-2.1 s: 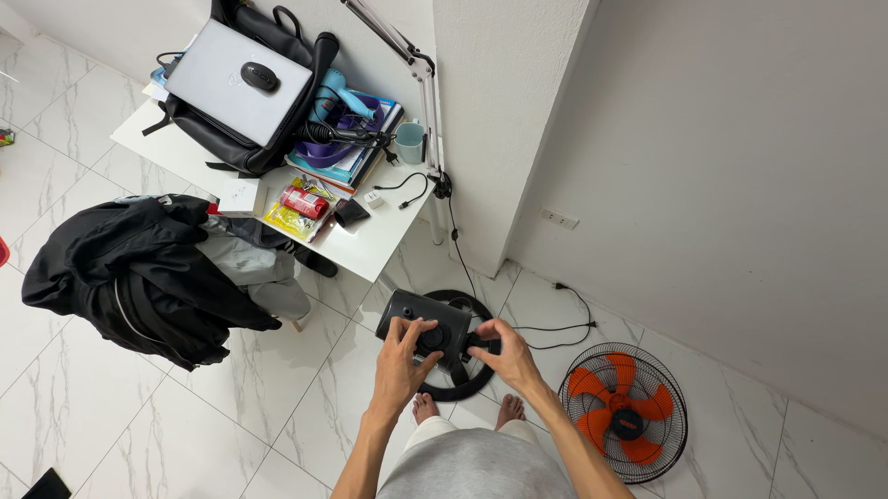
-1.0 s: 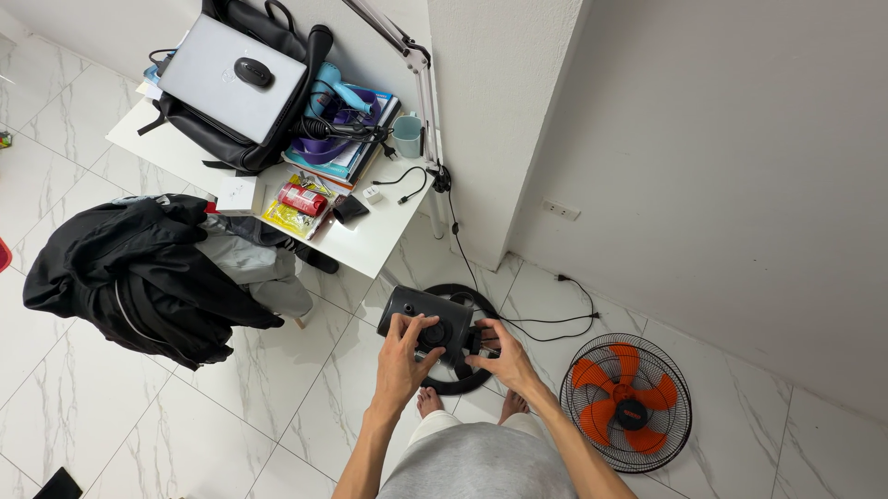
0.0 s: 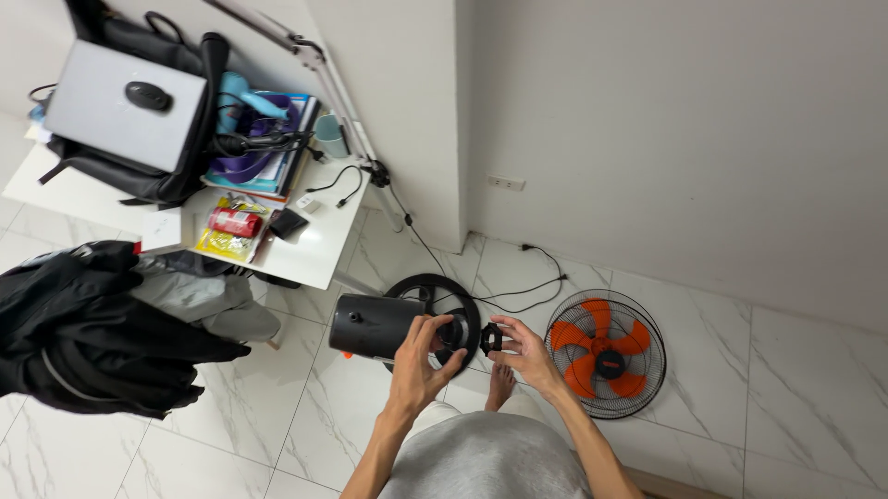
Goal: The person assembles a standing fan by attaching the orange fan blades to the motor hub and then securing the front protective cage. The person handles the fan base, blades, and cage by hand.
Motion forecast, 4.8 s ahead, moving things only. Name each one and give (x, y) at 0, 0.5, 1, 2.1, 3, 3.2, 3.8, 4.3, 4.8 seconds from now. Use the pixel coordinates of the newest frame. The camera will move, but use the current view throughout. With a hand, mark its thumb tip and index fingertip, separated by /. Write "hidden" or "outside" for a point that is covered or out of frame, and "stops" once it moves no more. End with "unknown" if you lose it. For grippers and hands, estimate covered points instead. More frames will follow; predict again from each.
orange fan blade: (601, 347) (601, 347) (601, 347) (601, 347) (601, 347) (601, 347) (601, 347) (591, 313) (588, 290)
front wire grille with logo cap: (609, 363) (609, 363) (609, 363) (609, 363) (609, 363) (635, 365) (692, 400) (702, 405) (702, 405)
black ring lock nut: (491, 338) (551, 354) (581, 375) (608, 340) (594, 306) (600, 301) (604, 297) (610, 292) (681, 353)
small round black blade cap: (445, 337) hidden hidden (520, 348) (497, 336) stops
left hand: (463, 354)/(450, 318) (563, 377)/(554, 337) (600, 393)/(605, 359) (545, 356)/(533, 338) (559, 314)/(554, 301) (578, 317)/(576, 315) (602, 335)/(602, 330) (581, 313)/(585, 303) (583, 311)/(582, 297)
right hand: (490, 357)/(492, 322) (560, 362)/(551, 341) (593, 375)/(577, 364) (606, 342)/(606, 333) (589, 310)/(597, 298) (592, 304)/(603, 293) (596, 299)/(608, 289) (601, 295)/(613, 286) (675, 348)/(691, 352)

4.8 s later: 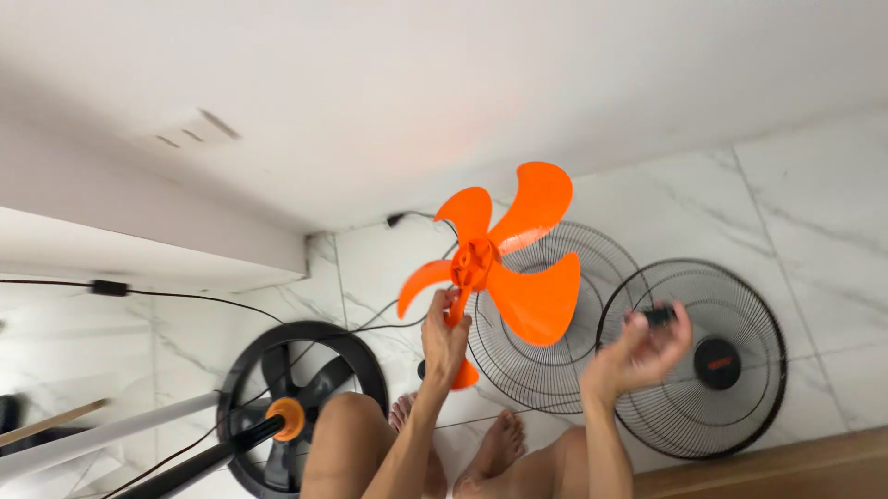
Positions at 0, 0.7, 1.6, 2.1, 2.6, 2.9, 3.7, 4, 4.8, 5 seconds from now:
orange fan blade: (475, 263) (38, 368) hidden hidden hidden hidden hidden hidden hidden hidden
black ring lock nut: (658, 317) outside hidden hidden outside outside outside outside outside outside
left hand: (468, 316)/(456, 293) outside/(209, 459) unknown
right hand: (642, 313)/(678, 306) outside/(572, 452) unknown

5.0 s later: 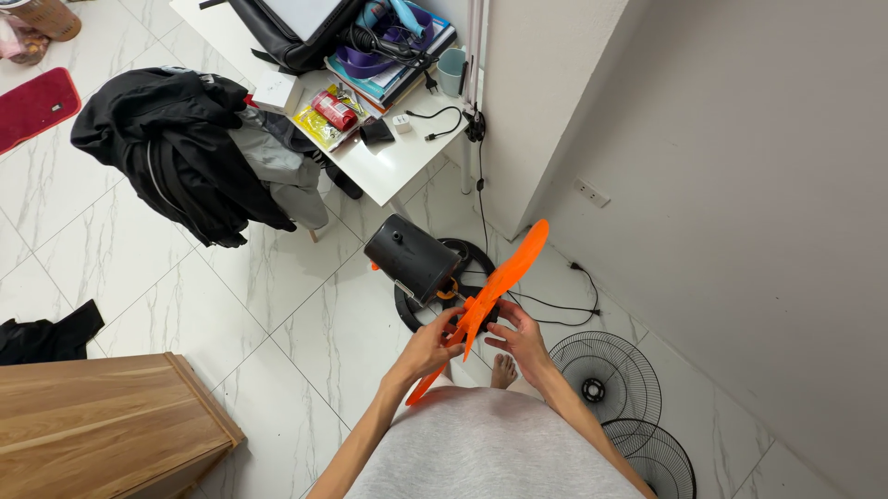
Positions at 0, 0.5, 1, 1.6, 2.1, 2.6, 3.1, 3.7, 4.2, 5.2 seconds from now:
orange fan blade: (475, 310) (471, 311) (469, 311) (462, 315) (471, 332) (497, 376) (536, 404) (532, 429) (555, 452) (613, 473)
black ring lock nut: (490, 317) (504, 318) (521, 327) (515, 330) (488, 346) (496, 401) (546, 430) (561, 456) (579, 460) (626, 466)
left hand: (462, 347)/(460, 310) (457, 338)/(461, 315) (455, 335)/(460, 317) (447, 333)/(450, 315) (447, 350)/(459, 331) (443, 379)/(466, 360) (489, 386)/(497, 386) (535, 424)/(539, 419) (496, 393)/(503, 385) (537, 334)/(539, 326)
right hand: (492, 324)/(493, 301) (514, 320)/(506, 303) (527, 322)/(523, 310) (523, 331)/(518, 313) (473, 333)/(475, 331) (506, 380)/(504, 378) (562, 416)/(557, 420) (578, 447)/(570, 450) (583, 448)/(581, 455) (621, 449)/(622, 457)

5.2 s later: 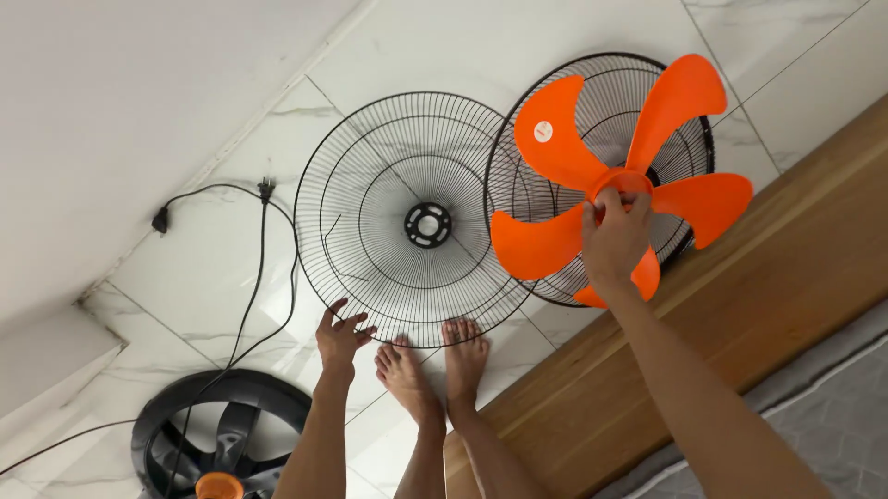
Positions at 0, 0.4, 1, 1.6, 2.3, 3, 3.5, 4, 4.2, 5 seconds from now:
orange fan blade: (622, 194) (625, 191) (627, 180) (627, 176) (618, 176) (550, 290) stops
rear wire grille with open hub: (427, 225) (405, 253) (398, 254) (359, 326) (346, 359) (289, 434) outside outside outside hidden
black ring lock nut: (619, 205) (621, 201) (624, 189) (627, 183) (615, 179) (367, 409) outside hidden hidden hidden
left hand: (354, 318)/(344, 300) (333, 361)/(323, 336) (339, 399)/(320, 367) (329, 474)/(312, 441) outside/(311, 483) outside outside outside outside unknown
right hand: (584, 206)/(600, 210) (592, 208)/(603, 206) (591, 199)/(603, 197) (602, 193)/(638, 174) (605, 196)/(620, 159) (363, 436)/(365, 389) outside unknown

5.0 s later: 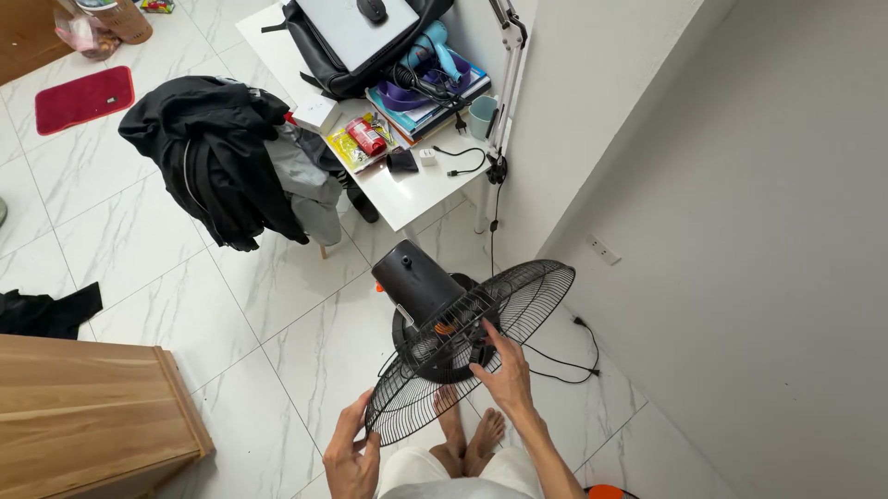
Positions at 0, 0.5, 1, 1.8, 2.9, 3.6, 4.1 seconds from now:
rear wire grille with open hub: (461, 337) (460, 331) (461, 327) (464, 324) (461, 319) (469, 324) (467, 324)
black ring lock nut: (483, 353) (490, 347) (490, 339) (494, 334) (486, 322) (491, 338) (478, 339)
left hand: (373, 434)/(367, 389) (376, 424)/(372, 380) (377, 417)/(371, 381) (382, 404)/(392, 368) (430, 355)/(424, 320) (449, 361)/(448, 310) (441, 362)/(449, 319)
right hand: (472, 368)/(486, 322) (481, 365)/(482, 318) (482, 357)/(479, 325) (481, 347)/(476, 313) (470, 330)/(477, 304) (483, 348)/(500, 332) (460, 345)/(483, 324)

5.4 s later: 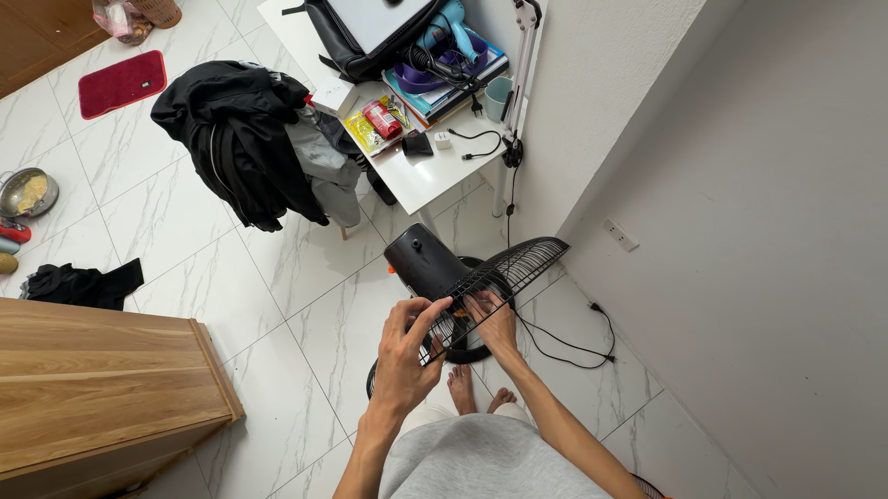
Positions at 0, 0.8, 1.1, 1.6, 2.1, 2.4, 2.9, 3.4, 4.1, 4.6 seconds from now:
left hand: (440, 342)/(449, 299) (438, 345)/(449, 301) (438, 346)/(449, 302) (434, 345)/(448, 301) (435, 345)/(449, 301) (437, 354)/(448, 304) (425, 353)/(450, 310) (423, 357)/(448, 309) stops
right hand: (464, 297)/(474, 296) (451, 315)/(471, 294) (459, 315)/(475, 293) (454, 311)/(474, 300) (467, 298)/(474, 297) (454, 311)/(476, 297) (457, 307)/(474, 293) (454, 310)/(475, 290) (468, 296)/(470, 292) (466, 298)/(468, 304)

